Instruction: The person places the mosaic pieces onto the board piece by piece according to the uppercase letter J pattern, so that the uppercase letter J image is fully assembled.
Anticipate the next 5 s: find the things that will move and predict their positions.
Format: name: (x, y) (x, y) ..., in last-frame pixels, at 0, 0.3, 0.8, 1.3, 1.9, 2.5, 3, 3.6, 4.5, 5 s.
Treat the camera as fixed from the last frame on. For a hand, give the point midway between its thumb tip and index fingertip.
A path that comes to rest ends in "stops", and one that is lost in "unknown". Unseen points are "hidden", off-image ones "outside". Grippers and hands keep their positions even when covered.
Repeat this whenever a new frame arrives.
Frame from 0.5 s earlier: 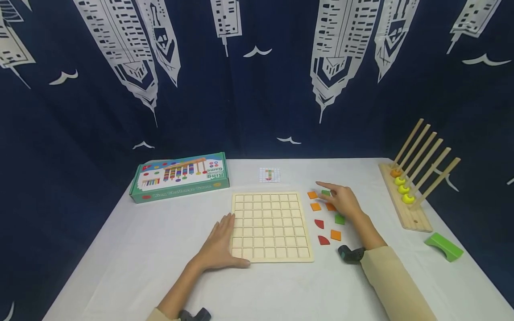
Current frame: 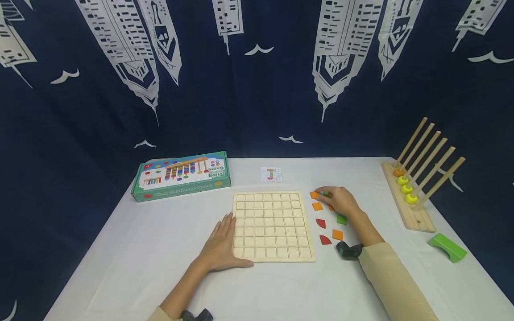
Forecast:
orange square tile: (315, 195) (318, 193) (287, 199) (263, 199) (260, 202) stops
green square tile: (326, 194) (326, 194) (326, 194) (326, 194) (326, 194) (326, 194) (326, 194) (328, 194) (283, 202) (271, 202)
right hand: (321, 194) (325, 194) (295, 199) (270, 199) (267, 201) (307, 194) (339, 189) (339, 195) (292, 200) (280, 200)

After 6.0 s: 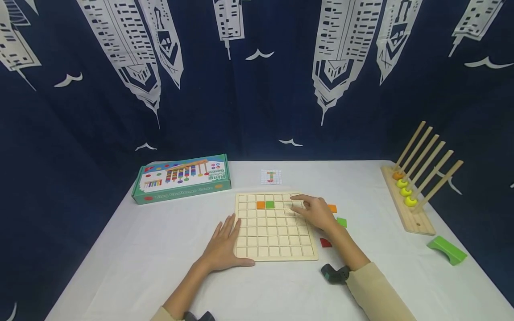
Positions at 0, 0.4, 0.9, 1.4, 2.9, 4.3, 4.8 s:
orange square tile: (317, 209) (317, 209) (317, 209) (309, 208) (279, 204) stops
right hand: (297, 203) (319, 201) (324, 210) (316, 209) (286, 204) (339, 209) (333, 210)

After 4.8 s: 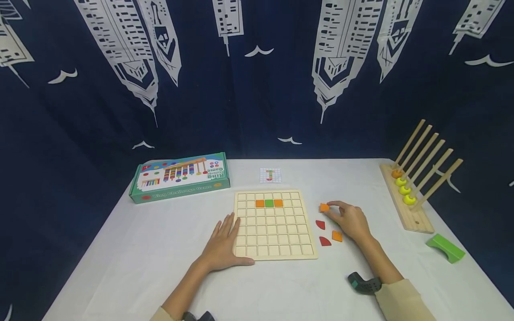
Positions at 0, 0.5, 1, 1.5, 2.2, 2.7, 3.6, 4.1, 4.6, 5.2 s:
orange square tile: (324, 208) (298, 212) (278, 209) (270, 210) stops
green square tile: (342, 221) (342, 221) (342, 221) (342, 221) (342, 221) (342, 221) (342, 221) (342, 220) (330, 217) (292, 221)
right hand: (332, 209) (305, 213) (285, 208) (277, 211) (278, 211) (294, 216) (349, 218) (348, 222) (335, 219) (297, 222)

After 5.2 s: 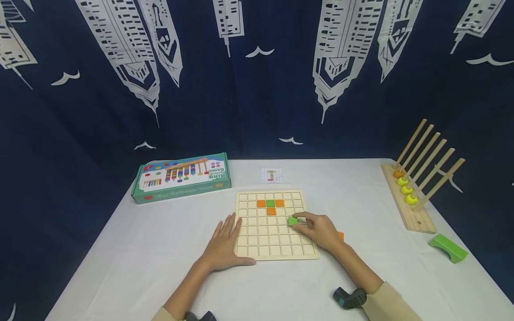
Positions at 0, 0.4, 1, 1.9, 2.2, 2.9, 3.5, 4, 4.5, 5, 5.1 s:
green square tile: (293, 221) (278, 220) (273, 219) stops
orange square tile: (341, 235) (341, 235) (341, 235) (341, 235) (340, 235) (339, 235) (339, 231) (315, 226) (285, 228) (273, 229) (273, 228)
right hand: (298, 222) (283, 221) (278, 220) (290, 219) (314, 222) (340, 235) (342, 232) (318, 228) (288, 229) (277, 230) (276, 230)

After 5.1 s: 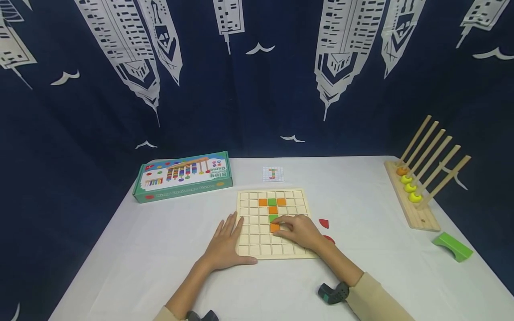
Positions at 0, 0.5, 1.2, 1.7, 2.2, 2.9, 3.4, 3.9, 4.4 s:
red quarter-circle tile: (324, 223) (324, 223) (324, 223) (327, 222) (329, 221) (294, 226) (278, 230) stops
right hand: (278, 229) (282, 228) (330, 224) (333, 225) (333, 223) (298, 228) (282, 232) (283, 232) (326, 225)

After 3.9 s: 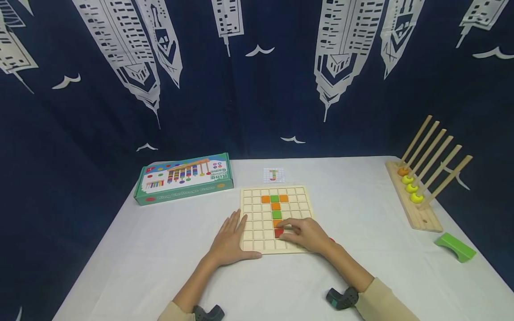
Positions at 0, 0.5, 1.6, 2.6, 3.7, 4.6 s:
red quarter-circle tile: (331, 241) (331, 241) (333, 229) (339, 231) (330, 229) (270, 232)
right hand: (284, 233) (326, 226) (334, 230) (340, 233) (336, 230) (276, 233)

